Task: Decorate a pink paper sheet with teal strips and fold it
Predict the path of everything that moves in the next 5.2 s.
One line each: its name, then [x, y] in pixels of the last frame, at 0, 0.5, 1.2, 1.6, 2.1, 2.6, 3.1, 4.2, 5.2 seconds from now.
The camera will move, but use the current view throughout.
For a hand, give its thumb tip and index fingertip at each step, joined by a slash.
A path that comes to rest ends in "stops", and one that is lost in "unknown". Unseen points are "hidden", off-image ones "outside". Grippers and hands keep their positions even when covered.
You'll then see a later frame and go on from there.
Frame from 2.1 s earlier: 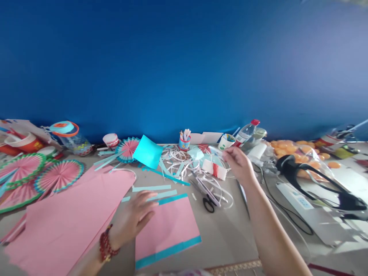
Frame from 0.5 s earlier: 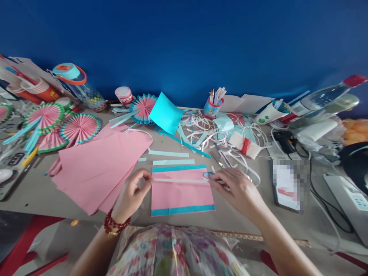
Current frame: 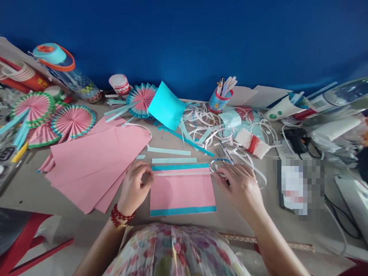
thin roll of double-sided tape: [221, 166] [220, 161] [221, 163] [224, 162] stops
right hand: [218, 173]/[218, 176] [214, 170]/[214, 175] [222, 171]/[218, 171] [218, 170]/[214, 170] [217, 168]/[216, 172] [221, 169]/[217, 172] [221, 168]/[217, 172] [215, 167]/[215, 171] [213, 166]/[213, 169]

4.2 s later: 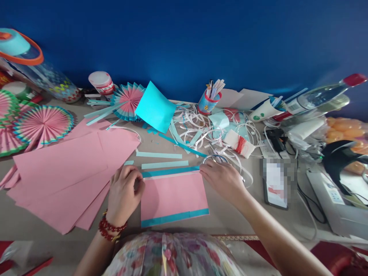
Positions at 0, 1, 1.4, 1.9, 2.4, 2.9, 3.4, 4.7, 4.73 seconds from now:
thin roll of double-sided tape: [215, 163] [215, 161] [215, 161] [214, 160] [215, 160] [215, 160] [214, 161] [232, 178] [232, 179]
left hand: [139, 180]/[141, 180] [139, 180]/[141, 180] [139, 180]/[141, 181] [139, 180]/[141, 181] [138, 182]/[138, 179] [131, 193]/[142, 183] [191, 181]/[196, 177] [189, 188]/[198, 182] [188, 187]/[198, 181]
right hand: [206, 170]/[206, 174] [204, 168]/[204, 171] [203, 168]/[204, 171] [203, 169]/[204, 171] [204, 169]/[204, 171] [203, 168]/[203, 170] [203, 169]/[203, 170] [221, 183]/[218, 183] [223, 185]/[220, 184]

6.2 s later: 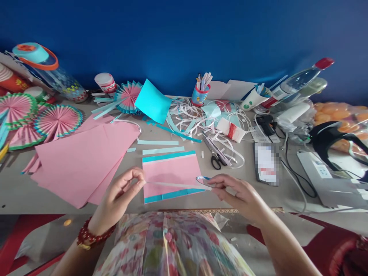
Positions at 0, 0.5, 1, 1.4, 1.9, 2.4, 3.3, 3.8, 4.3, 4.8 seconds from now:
thin roll of double-sided tape: [206, 181] [216, 176] [214, 175] [213, 175] [213, 175] stops
left hand: [143, 181]/[142, 185] [146, 188]/[146, 191] [145, 192]/[145, 194] [144, 193]/[144, 195] [144, 194]/[144, 195] [144, 194]/[145, 196] [143, 195]/[143, 192] [140, 195]/[144, 191] [162, 205]/[170, 199] [162, 209]/[173, 199]
right hand: [214, 189]/[209, 185] [214, 184]/[212, 183] [212, 185]/[209, 191] [214, 187]/[207, 192] [213, 186]/[208, 192] [213, 186]/[208, 193] [215, 187]/[209, 193] [212, 186]/[208, 191] stops

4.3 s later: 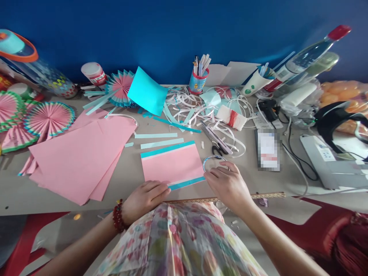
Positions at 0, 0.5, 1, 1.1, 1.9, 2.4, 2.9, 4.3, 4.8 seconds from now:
thin roll of double-sided tape: [214, 164] [214, 163] [214, 162] [214, 162] [214, 161] [216, 160] [216, 159] [221, 166] [245, 164]
left hand: [164, 198]/[171, 191] [164, 201]/[174, 191] [164, 201]/[175, 190] [164, 201]/[174, 191] [171, 194]/[188, 191] [179, 195]/[192, 186] [187, 189]/[195, 186] [199, 201]/[204, 181] [196, 200]/[203, 184]
right hand: [214, 175]/[210, 181] [214, 175]/[208, 179] [213, 173]/[209, 179] [213, 173]/[210, 179] [211, 171]/[210, 177] [211, 171]/[209, 172] [212, 171]/[213, 170] [214, 175]/[211, 175] [242, 178]/[239, 170]

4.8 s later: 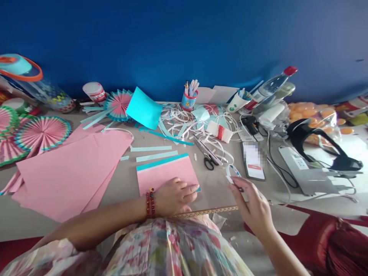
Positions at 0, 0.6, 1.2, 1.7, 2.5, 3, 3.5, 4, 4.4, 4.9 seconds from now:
pink paper sheet with teal borders: [167, 176] [167, 176] [167, 176] [169, 182] [170, 183] [166, 182] [168, 181] [167, 181] [163, 182] [162, 189]
thin roll of double-sided tape: [233, 174] [176, 163] [171, 121] hidden hidden hidden hidden hidden hidden hidden
left hand: [192, 212]/[198, 195] [176, 176]/[169, 181] [168, 124]/[170, 120] [140, 159]/[138, 159] [152, 193]/[153, 169] [150, 195]/[150, 169] [143, 195]/[145, 172] [138, 189]/[140, 170] [137, 183]/[140, 170] [138, 168]/[138, 168]
right hand: [232, 188]/[229, 180] [181, 181]/[179, 176] [191, 176]/[184, 174] [171, 160]/[166, 156] [159, 177]/[152, 169] [178, 176]/[177, 157] [160, 185]/[159, 163] [185, 173]/[187, 153] [160, 168]/[156, 159] [162, 162]/[157, 162]

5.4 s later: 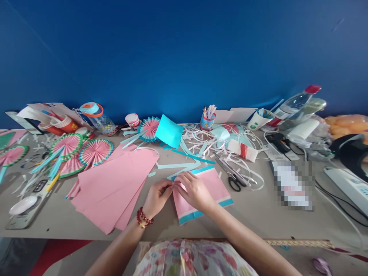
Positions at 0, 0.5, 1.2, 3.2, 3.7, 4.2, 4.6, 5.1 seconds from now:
left hand: [174, 185]/[176, 188] [174, 187]/[177, 190] [173, 187]/[176, 191] [172, 186]/[171, 193] [168, 183]/[166, 190] [172, 188]/[173, 192] [176, 205]/[176, 205] [179, 205]/[177, 211]
right hand: [177, 184]/[175, 184] [177, 186]/[177, 186] [178, 185]/[177, 187] [234, 147]/[233, 147] unknown

